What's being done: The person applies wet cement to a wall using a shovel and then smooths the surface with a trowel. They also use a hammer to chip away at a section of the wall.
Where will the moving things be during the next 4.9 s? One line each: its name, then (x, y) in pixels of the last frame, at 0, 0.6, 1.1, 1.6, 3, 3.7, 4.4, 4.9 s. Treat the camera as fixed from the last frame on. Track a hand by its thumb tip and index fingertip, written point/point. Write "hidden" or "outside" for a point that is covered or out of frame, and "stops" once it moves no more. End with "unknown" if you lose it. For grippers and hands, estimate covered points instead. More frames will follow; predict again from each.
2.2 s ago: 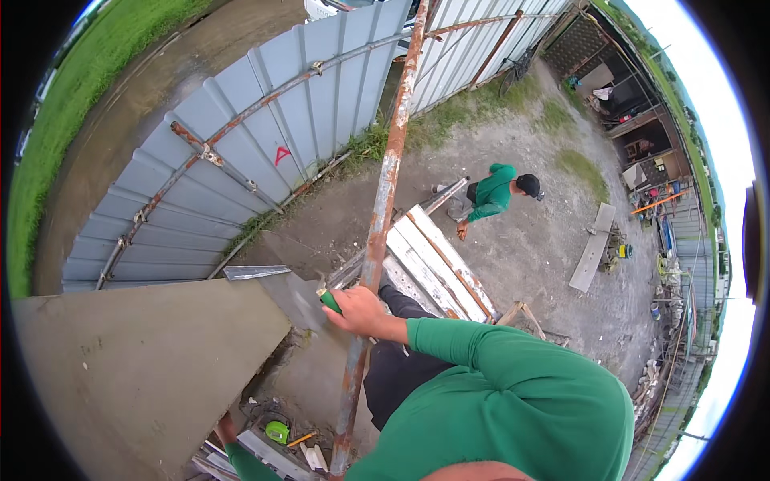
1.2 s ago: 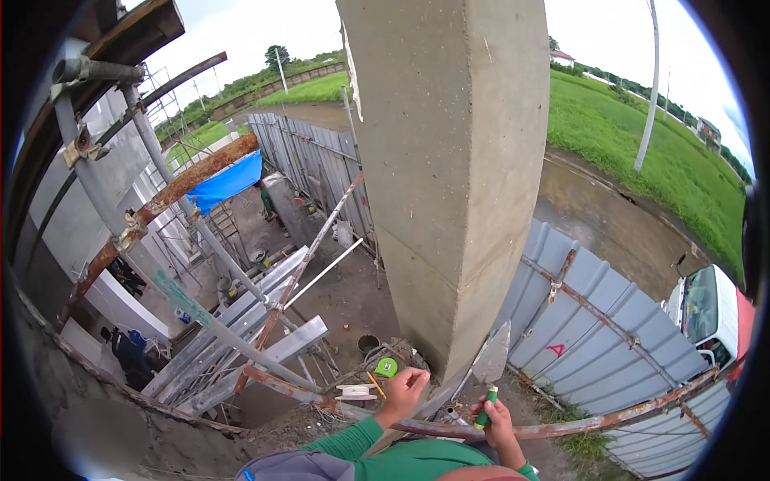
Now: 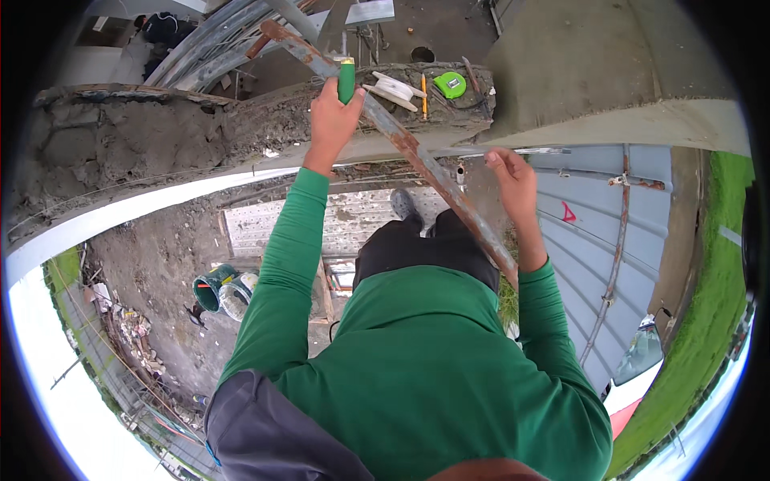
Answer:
green-handled pointed trowel: (345, 60) (350, 26) (354, 30) (352, 34) (353, 36) (352, 43) (355, 43) (357, 37)
left hand: (363, 92)/(350, 84) (348, 44)/(339, 36) (351, 48)/(341, 42) (350, 51)/(341, 44) (350, 53)/(343, 43) (346, 56)/(341, 44) (344, 57)/(341, 44) (350, 49)/(349, 37)
right hand: (493, 156)/(492, 153) (458, 30)/(469, 31) (470, 71)/(471, 65) (466, 80)/(469, 78) (468, 76)/(469, 76) (453, 86)/(453, 85) (444, 70)/(455, 89) (452, 99)/(458, 101)

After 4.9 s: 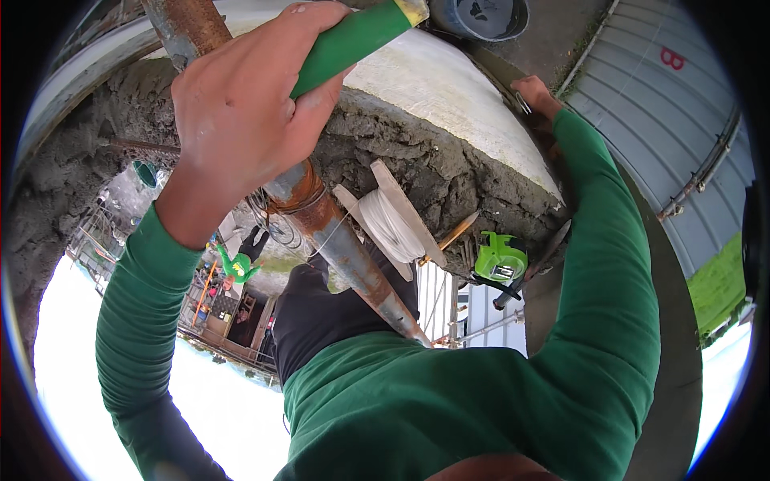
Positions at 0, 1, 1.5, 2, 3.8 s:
left hand: (347, 56)/(358, 15) (344, 49)/(345, 8) (345, 52)/(343, 13) (345, 46)/(339, 11) unknown
right hand: (512, 81)/(516, 84) (547, 107)/(563, 94) (556, 115)/(561, 110) (546, 120)/(545, 116) (387, 364)/(405, 345)

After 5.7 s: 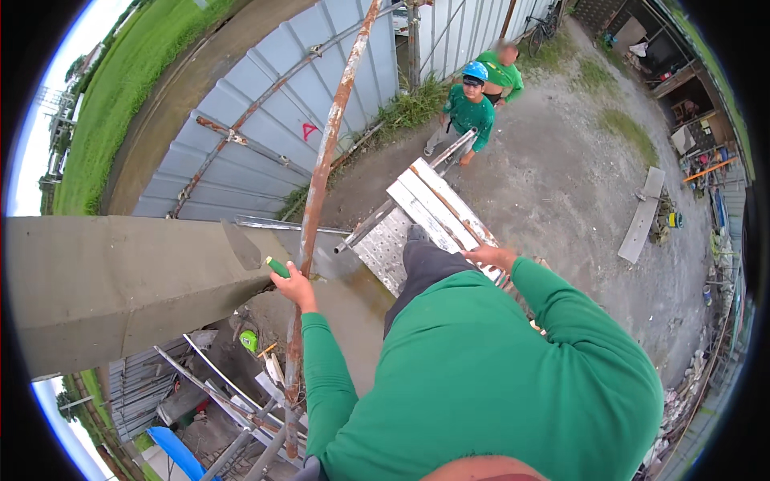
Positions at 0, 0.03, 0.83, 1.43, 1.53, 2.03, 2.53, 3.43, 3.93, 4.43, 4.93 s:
green-handled pointed trowel: (256, 256) (257, 256) (258, 245) (260, 246) (260, 247) (260, 247) (258, 244) (259, 243) (258, 245) (258, 242) (304, 189)
left hand: (288, 259)/(279, 263) (288, 258)/(278, 263) (285, 259)/(273, 263) (287, 261)/(275, 264) (287, 262)/(275, 265) (287, 262)/(275, 265) (285, 263)/(274, 265) (285, 261)/(275, 264) (286, 260)/(276, 264) (287, 257)/(277, 262) (332, 216)/(317, 217)
right hand: (462, 254)/(469, 254) (460, 254)/(466, 257) (403, 217)/(412, 223) (473, 232)/(476, 229) (471, 236)/(474, 234) (455, 226)/(459, 231) (459, 215)/(461, 214) (447, 229)/(453, 232) (404, 232)/(421, 236) (420, 233)/(420, 228) (384, 197)/(384, 205)

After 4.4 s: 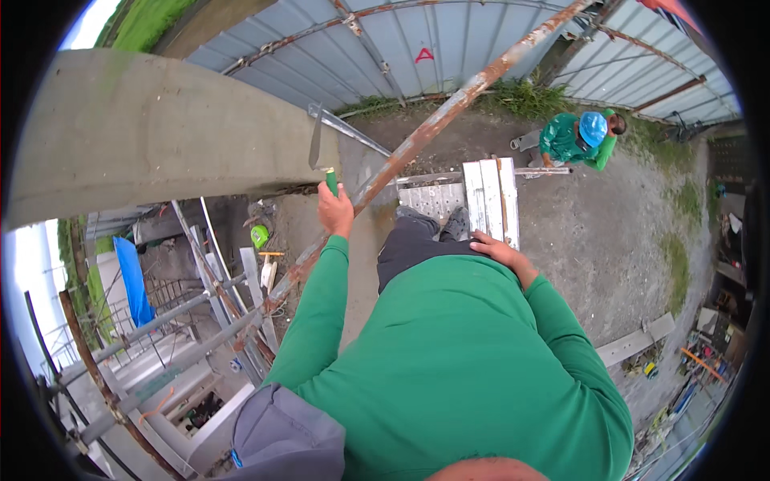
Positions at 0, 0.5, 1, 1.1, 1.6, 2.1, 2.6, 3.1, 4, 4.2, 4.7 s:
green-handled pointed trowel: (320, 154) (401, 142) (387, 108) (393, 97) (374, 101) (374, 96) (377, 94) (385, 97) (375, 103) (369, 112) (373, 122)
left hand: (340, 185)/(327, 183) (412, 186)/(396, 176) (383, 181)/(369, 167) (352, 177)/(346, 171) (335, 193)/(334, 194) (371, 198)/(369, 192) (378, 205)/(376, 198) (372, 192)/(370, 190) (332, 202)/(331, 202) stops
right hand: (473, 243)/(474, 233) (470, 202)/(463, 203) (398, 138)/(405, 147) (403, 127)/(416, 133) (391, 126)/(399, 122) (379, 124)/(390, 123) (389, 124)/(400, 121) (398, 118)/(408, 118) (392, 122)/(407, 121) (391, 128)/(405, 124) (392, 134)/(403, 131)

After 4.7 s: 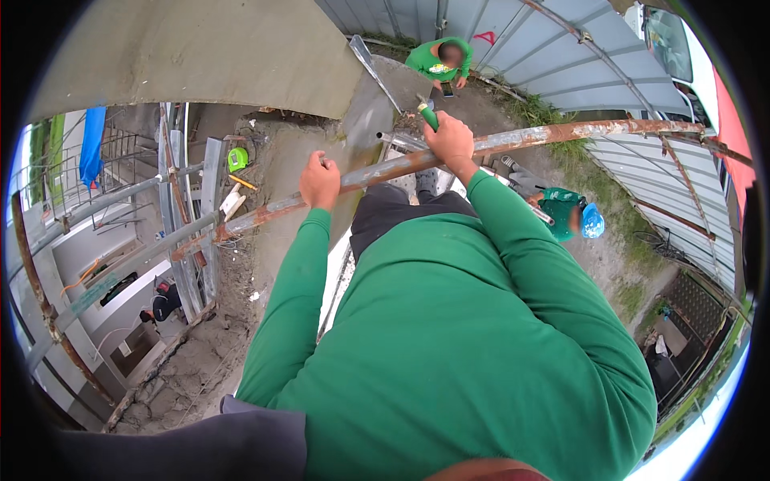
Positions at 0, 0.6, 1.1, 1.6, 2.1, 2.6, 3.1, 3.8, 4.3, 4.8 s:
green-handled pointed trowel: (415, 99) (415, 92) (418, 91) (392, 101) (269, 205) (226, 279) (181, 287) (187, 288) stops
left hand: (327, 161)/(322, 153) (330, 162)/(324, 154) (335, 158)/(329, 151) (334, 154)/(332, 152) (315, 199)/(321, 183) (249, 264)/(250, 267) (195, 271)/(197, 279) (200, 270)/(205, 281) (205, 274)/(211, 286) (206, 274)/(209, 286)
right hand: (427, 123)/(439, 124) (429, 123)/(442, 124) (432, 119)/(446, 118) (410, 128)/(425, 129) (311, 202)/(313, 197) (336, 167)/(348, 163) (347, 145)/(354, 139) (204, 123)/(208, 114) (276, 102)/(277, 101) (293, 107)/(288, 110)

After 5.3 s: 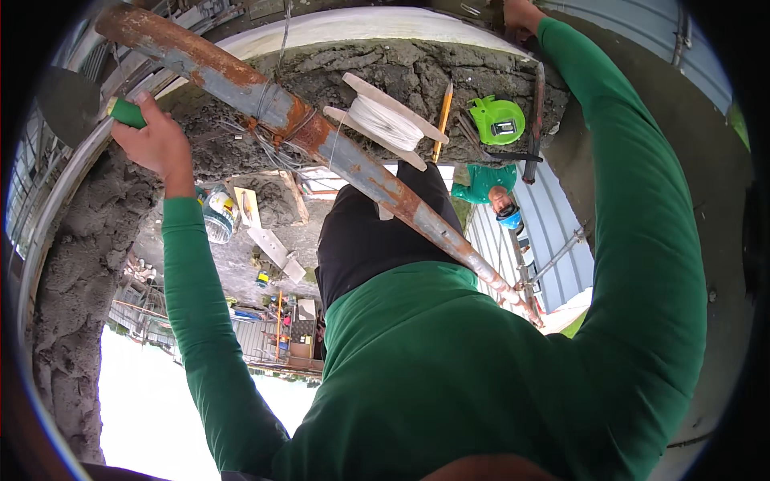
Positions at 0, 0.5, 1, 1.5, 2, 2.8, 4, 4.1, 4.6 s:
green-handled pointed trowel: (91, 106) (97, 107) (103, 96) (96, 97) (97, 95) (104, 86) (105, 85) (105, 88) (111, 85)
right hand: (510, 24)/(509, 20) (512, 29)/(518, 31) outside (507, 15)/(509, 10) (508, 17)/(507, 15) (506, 16)/(507, 16) (502, 24)/(510, 26) (502, 23)/(509, 25) outside

